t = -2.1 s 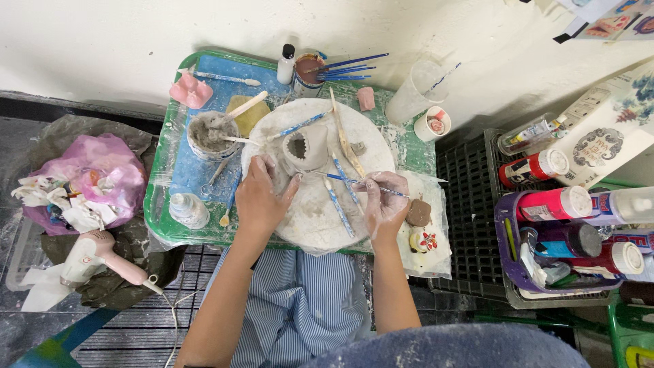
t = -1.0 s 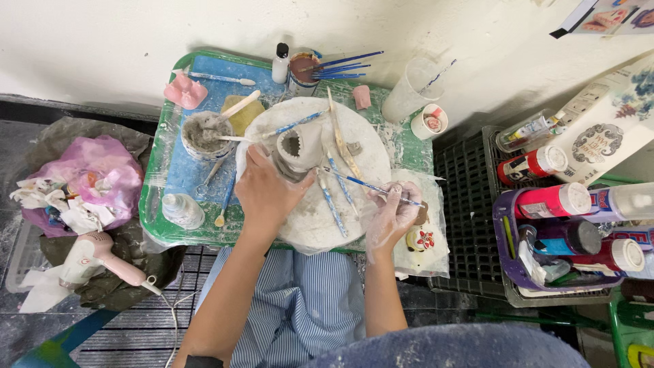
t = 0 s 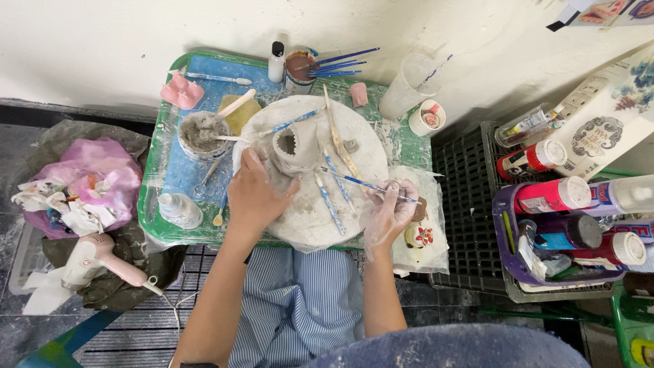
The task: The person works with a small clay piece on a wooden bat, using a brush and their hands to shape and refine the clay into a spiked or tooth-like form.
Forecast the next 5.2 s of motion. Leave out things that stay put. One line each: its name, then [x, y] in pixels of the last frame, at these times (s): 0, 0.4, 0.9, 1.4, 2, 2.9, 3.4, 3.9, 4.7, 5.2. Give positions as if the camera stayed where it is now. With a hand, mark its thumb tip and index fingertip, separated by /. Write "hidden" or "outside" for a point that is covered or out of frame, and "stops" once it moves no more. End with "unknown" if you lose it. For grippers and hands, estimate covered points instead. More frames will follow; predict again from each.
thin blue paintbrush: [370, 186] [353, 187] [357, 179] [361, 201] [347, 206] [362, 207] [363, 204] [365, 199] [363, 189] [360, 193]
toothed gray clay piece: [293, 148] [293, 148] [293, 148] [295, 151] [294, 159] stops
left hand: [300, 182]/[258, 156] [296, 182]/[259, 161] [291, 178]/[259, 162] [286, 179]/[260, 164] [291, 199]/[268, 185] [288, 183]/[262, 168] [298, 188]/[266, 173] [286, 188]/[264, 173] [293, 196]/[269, 180] [304, 185]/[264, 168]
right hand: [394, 186]/[399, 181] [373, 186]/[380, 182] [375, 176]/[381, 171] [373, 197]/[378, 192] [364, 209]/[371, 201] [390, 208]/[394, 201] [391, 201]/[394, 195] [392, 194]/[395, 188] [389, 182]/[392, 178] [390, 187]/[390, 185]

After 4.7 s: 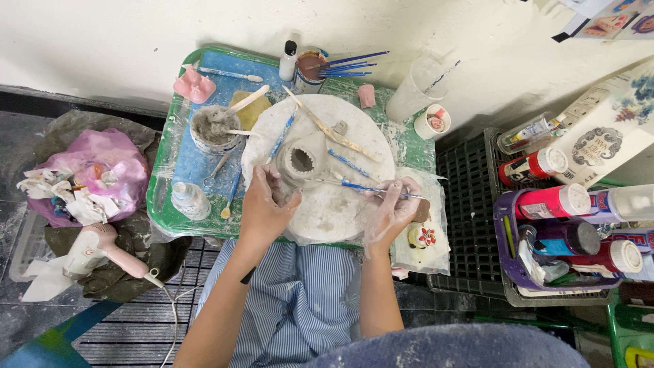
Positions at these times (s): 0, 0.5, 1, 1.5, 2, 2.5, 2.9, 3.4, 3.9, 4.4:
thin blue paintbrush: [369, 189] [366, 192] [370, 194] [358, 206] [370, 204] [385, 210] [374, 220] [377, 226] [388, 226] [391, 229]
left hand: [299, 193]/[277, 176] [311, 183]/[272, 165] [289, 185]/[268, 171] [306, 214]/[292, 186] [319, 225]/[300, 194] [285, 225]/[277, 205] [295, 240]/[287, 223] [293, 240]/[287, 222] [301, 248]/[299, 234] [291, 226]/[281, 209]
right hand: [396, 183]/[399, 179] [396, 188]/[396, 186] [400, 191]/[402, 185] [390, 208]/[391, 203] [404, 205]/[401, 197] [420, 211]/[408, 210] [402, 224]/[399, 216] [405, 228]/[399, 223] [420, 230]/[415, 223] [425, 232]/[423, 225]

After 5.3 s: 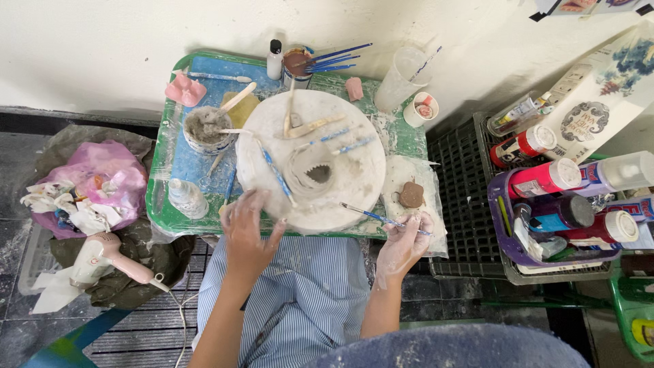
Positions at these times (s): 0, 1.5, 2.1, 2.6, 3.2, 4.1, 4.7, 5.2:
thin blue paintbrush: [384, 219] [354, 208] [355, 208] [391, 189] [386, 174] [363, 169] stops
blue-handled sculpting tool: [355, 145] [355, 145] [355, 145] [355, 145] [355, 145] [352, 151] [353, 229] [332, 221]
left hand: [285, 219]/[266, 195] [303, 218]/[295, 182] [307, 224]/[291, 189] [300, 220]/[291, 182] [300, 212]/[282, 175] [290, 208]/[281, 176] [305, 218]/[294, 184] [308, 227]/[295, 185]
right hand: [416, 216]/[415, 213] [387, 205]/[378, 202] [388, 203]/[378, 202] [414, 205]/[412, 202] [385, 195]/[386, 188] [356, 161]/[361, 147] [361, 222]/[349, 214] [333, 222]/[332, 213]

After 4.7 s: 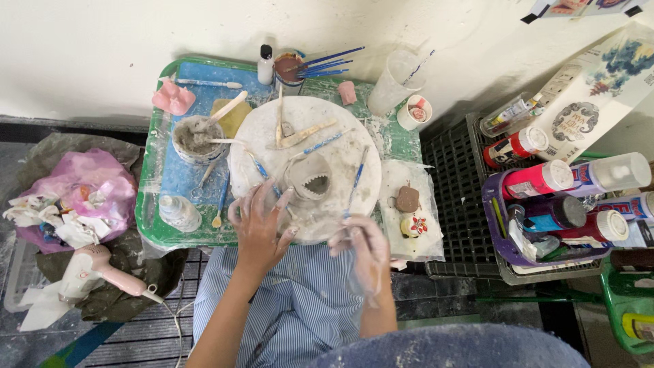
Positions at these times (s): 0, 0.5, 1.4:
blue-handled sculpting tool: [347, 237] [326, 229] [334, 229]
left hand: [299, 226]/[287, 192] [302, 236]/[288, 193] [306, 239]/[290, 194]
right hand: [355, 229]/[343, 221] [327, 229]/[326, 220] [336, 226]/[334, 219]

